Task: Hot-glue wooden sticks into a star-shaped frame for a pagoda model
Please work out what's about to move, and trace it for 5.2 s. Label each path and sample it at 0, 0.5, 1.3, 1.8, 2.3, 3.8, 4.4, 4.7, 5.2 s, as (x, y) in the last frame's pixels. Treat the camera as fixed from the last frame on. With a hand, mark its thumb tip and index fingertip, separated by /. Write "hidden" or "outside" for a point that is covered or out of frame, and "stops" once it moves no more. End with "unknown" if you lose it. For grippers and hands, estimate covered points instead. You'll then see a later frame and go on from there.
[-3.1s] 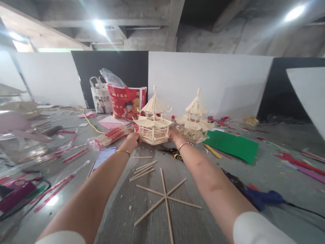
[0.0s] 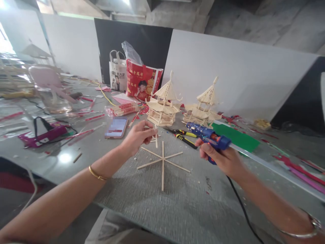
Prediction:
blue hot glue gun: (209, 138) (212, 136) (192, 154) (187, 159) (185, 159) stops
short wooden stick: (156, 136) (152, 124) (155, 136) (154, 136) (156, 139) stops
left hand: (158, 130)/(154, 128) (158, 124)/(155, 128) (156, 137)/(154, 139) (153, 137)/(153, 137) (154, 140)/(154, 141) stops
right hand: (201, 144)/(196, 145) (204, 141)/(199, 144) (190, 161)/(193, 171) (185, 165)/(193, 175) (184, 165)/(194, 176) (182, 165)/(193, 175) (182, 166)/(193, 175) stops

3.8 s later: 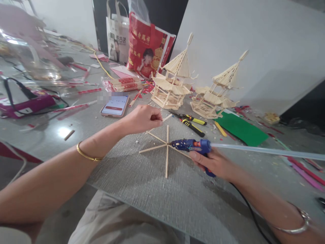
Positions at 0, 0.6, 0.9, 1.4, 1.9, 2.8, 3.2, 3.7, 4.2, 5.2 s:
blue hot glue gun: (194, 147) (195, 147) (195, 148) (194, 148) (191, 149) (187, 152) (192, 146) (181, 150) (170, 152) (170, 152)
right hand: (189, 154)/(198, 164) (189, 154)/(198, 164) (188, 154)/(198, 166) (187, 155)/(196, 166) (185, 156)/(195, 168) (181, 159)/(192, 170) (186, 149)/(192, 165) (175, 155)/(184, 171) (164, 158)/(176, 176) (164, 157)/(176, 175)

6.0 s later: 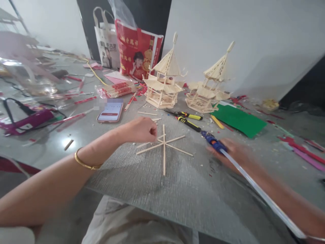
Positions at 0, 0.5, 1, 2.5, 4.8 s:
blue hot glue gun: (215, 144) (212, 151) stops
left hand: (154, 139)/(153, 141) (154, 143)/(152, 147) (154, 144)/(152, 147) (155, 146)/(152, 148) (159, 139)/(157, 144)
right hand: (209, 148)/(217, 150) (206, 159)/(215, 155) (209, 160)/(216, 157) (209, 162)/(217, 158) (212, 163)/(216, 156)

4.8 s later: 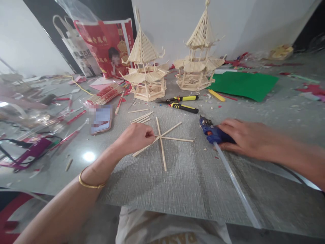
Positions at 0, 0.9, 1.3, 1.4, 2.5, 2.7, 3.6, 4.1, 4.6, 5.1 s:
blue hot glue gun: (214, 134) (214, 134) (214, 134) (213, 134) (213, 133) (213, 134) (215, 133) (223, 129) (232, 122) (234, 121)
star-shaped stick frame: (160, 137) (160, 137) (160, 137) (160, 137) (160, 137) (160, 137) (160, 138) (163, 141) (166, 143) (170, 139)
short wooden stick: (146, 147) (146, 148) (146, 148) (146, 148) (146, 147) (146, 147) (148, 152) (155, 159) (161, 162) (176, 159)
left hand: (152, 137)/(151, 141) (152, 138)/(152, 142) (152, 138)/(152, 142) (152, 138)/(152, 142) (151, 129)/(148, 135) (142, 126)/(142, 130) (142, 137)/(142, 140) (147, 142)/(145, 146) (150, 144)/(150, 149) (163, 143)/(158, 149)
right hand: (215, 144)/(219, 135) (215, 146)/(217, 135) (215, 145)/(218, 135) (215, 145)/(218, 135) (214, 144)/(218, 135) (214, 146)/(216, 134) (218, 139)/(213, 133) (227, 137)/(222, 141) (238, 135)/(221, 134) (218, 135)/(220, 134)

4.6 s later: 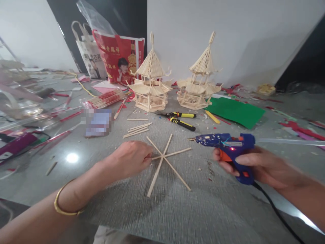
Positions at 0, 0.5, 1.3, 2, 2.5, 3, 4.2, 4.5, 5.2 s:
blue hot glue gun: (230, 146) (231, 146) (214, 129) (211, 132) (210, 132) (210, 133) (210, 150) stops
star-shaped stick frame: (163, 157) (167, 154) (170, 156) stops
short wooden stick: (155, 177) (171, 176) (177, 179) (179, 184) (179, 183) (178, 181) (175, 176) stops
left hand: (147, 156)/(146, 161) (160, 157)/(154, 163) (175, 162)/(175, 161) (182, 179)/(179, 182) (183, 178)/(179, 182) (179, 170)/(184, 173) (166, 152)/(169, 159) (165, 152)/(170, 158) (165, 153)/(171, 158)
right hand: (235, 160)/(218, 156) (216, 157)/(217, 156) (203, 138)/(206, 141) (202, 140)/(204, 142) (201, 141)/(204, 143) (204, 139)/(209, 141) (176, 173)/(177, 177) (173, 165)/(176, 172) (173, 165)/(175, 172)

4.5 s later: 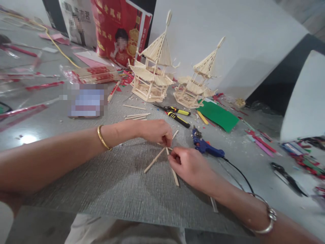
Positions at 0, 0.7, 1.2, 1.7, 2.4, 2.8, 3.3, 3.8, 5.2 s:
left hand: (163, 144)/(168, 150) (162, 145)/(168, 150) (164, 144)/(170, 150) (164, 145)/(170, 149) (164, 145)/(169, 148) (164, 146)/(169, 149) (164, 146)/(171, 149) (164, 145)/(170, 149) (153, 141)/(153, 143)
right hand: (171, 157)/(172, 164) (171, 157)/(173, 163) (172, 156)/(173, 163) (174, 154)/(176, 162) (182, 183)/(174, 178) (182, 185)/(175, 175) (181, 187)/(174, 177) (188, 187)/(173, 176) (177, 163)/(178, 168)

